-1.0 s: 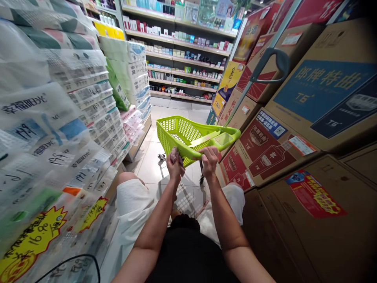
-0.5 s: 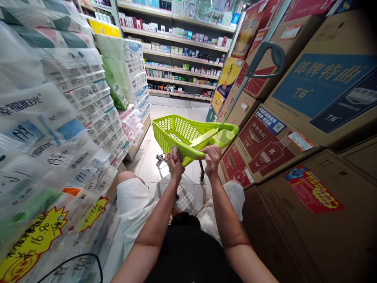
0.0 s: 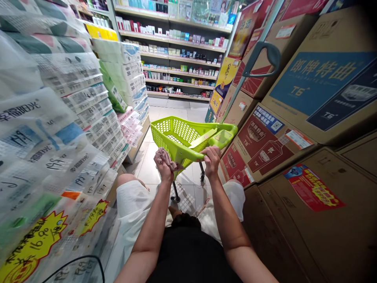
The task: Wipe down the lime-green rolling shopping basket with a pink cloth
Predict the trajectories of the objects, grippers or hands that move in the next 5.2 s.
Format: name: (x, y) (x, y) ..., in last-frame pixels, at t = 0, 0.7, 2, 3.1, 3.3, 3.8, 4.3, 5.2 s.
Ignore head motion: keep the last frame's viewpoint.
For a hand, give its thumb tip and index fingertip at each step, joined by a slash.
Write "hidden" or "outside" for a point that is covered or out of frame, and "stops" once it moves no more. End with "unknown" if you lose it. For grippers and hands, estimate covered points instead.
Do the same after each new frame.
pink cloth: hidden (174, 160) (170, 156) (171, 149) (178, 151) (188, 151) (183, 151) (185, 162)
right hand: (206, 156)/(201, 158) (206, 156)/(202, 159) (208, 156)/(204, 159) (216, 157)/(210, 160) (216, 157)/(211, 160) (216, 157)/(210, 159) (215, 161)/(208, 154) (215, 159)/(209, 156)

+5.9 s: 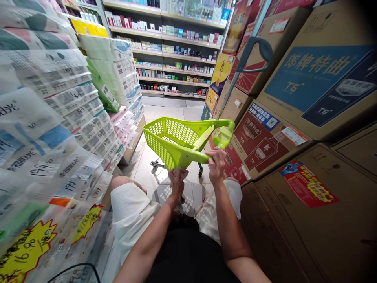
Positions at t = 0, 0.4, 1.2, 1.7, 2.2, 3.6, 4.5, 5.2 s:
lime-green rolling shopping basket: (180, 141) (180, 142) (183, 147) stops
pink cloth: (180, 171) (177, 158) (183, 156) (177, 157) (170, 159) (146, 163) (155, 164) (176, 163)
left hand: (181, 175)/(184, 170) (181, 161)/(180, 152) (179, 163)/(183, 150) (176, 163)/(179, 151) (170, 166)/(174, 153) (150, 169)/(145, 156) (157, 171)/(152, 159) (174, 169)/(175, 158)
right hand: (210, 157)/(204, 156) (223, 157)/(215, 156) (208, 161)/(203, 153) (202, 163)/(196, 155) (207, 162)/(204, 153) (207, 163)/(203, 152) (202, 163)/(200, 153) (210, 163)/(207, 152)

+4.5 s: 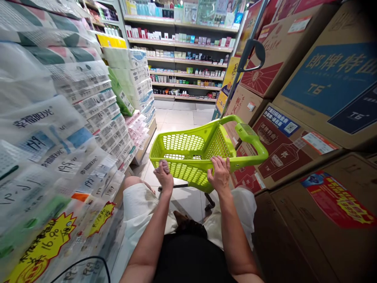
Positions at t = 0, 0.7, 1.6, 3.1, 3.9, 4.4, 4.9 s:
pink cloth: (164, 167) (185, 166) (211, 169) (187, 169) (207, 168) (208, 174) (204, 176)
left hand: (165, 174)/(161, 162) (183, 172)/(184, 161) (209, 173)/(211, 162) (188, 172)/(188, 166) (210, 175)/(213, 169) (214, 180)/(215, 173) unknown
right hand: (212, 168)/(209, 158) (220, 168)/(217, 157) (236, 165)/(231, 155) (230, 170)/(226, 158) stops

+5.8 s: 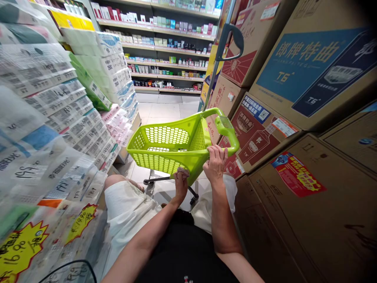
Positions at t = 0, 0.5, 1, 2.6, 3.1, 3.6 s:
pink cloth: (183, 172) (185, 173) (179, 174) (165, 165) (164, 166) (161, 163)
left hand: (185, 175)/(186, 175) (186, 178)/(188, 179) (182, 176)/(182, 177) (166, 166)/(162, 166) (166, 165)/(162, 166) (166, 160)/(162, 162)
right hand: (210, 162)/(206, 147) (209, 161)/(205, 148) (208, 161)/(204, 149) (212, 157)/(207, 149) (214, 155)/(210, 146) (217, 154)/(213, 144)

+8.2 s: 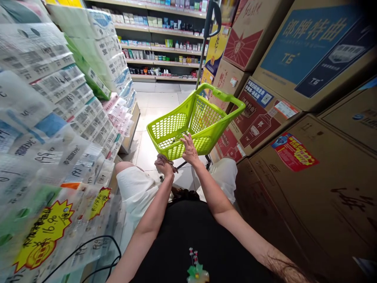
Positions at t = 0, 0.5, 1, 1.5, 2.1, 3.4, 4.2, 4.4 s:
pink cloth: (163, 160) (161, 156) (158, 147) (162, 151) (169, 150) (170, 150) (158, 146) (165, 151)
left hand: (162, 155)/(162, 159) (164, 153)/(163, 155) (162, 150)/(159, 151) (164, 153)/(164, 152) (171, 151)/(170, 151) (169, 152)/(169, 153) (160, 150)/(160, 148) (165, 152)/(165, 151)
right hand: (186, 152)/(180, 139) (187, 152)/(180, 139) (187, 152)/(180, 140) (194, 150)/(189, 140) (191, 152)/(185, 144) (196, 152)/(189, 145) (181, 158)/(177, 161) (187, 159)/(183, 163)

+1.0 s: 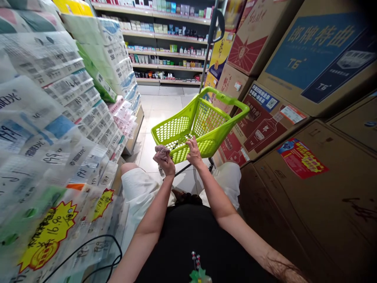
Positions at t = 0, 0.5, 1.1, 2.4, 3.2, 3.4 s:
pink cloth: (161, 153) (166, 156) (173, 155) (173, 155) (162, 151) (169, 156)
left hand: (166, 155)/(163, 156) (168, 158)/(168, 157) (175, 157)/(174, 156) (172, 158)/(173, 158) (164, 155)/(164, 153) (169, 158)/(168, 157)
right hand: (190, 157)/(184, 146) (198, 156)/(193, 146) (195, 158)/(189, 150) (200, 158)/(192, 151) (185, 164)/(181, 167) (191, 165)/(186, 168)

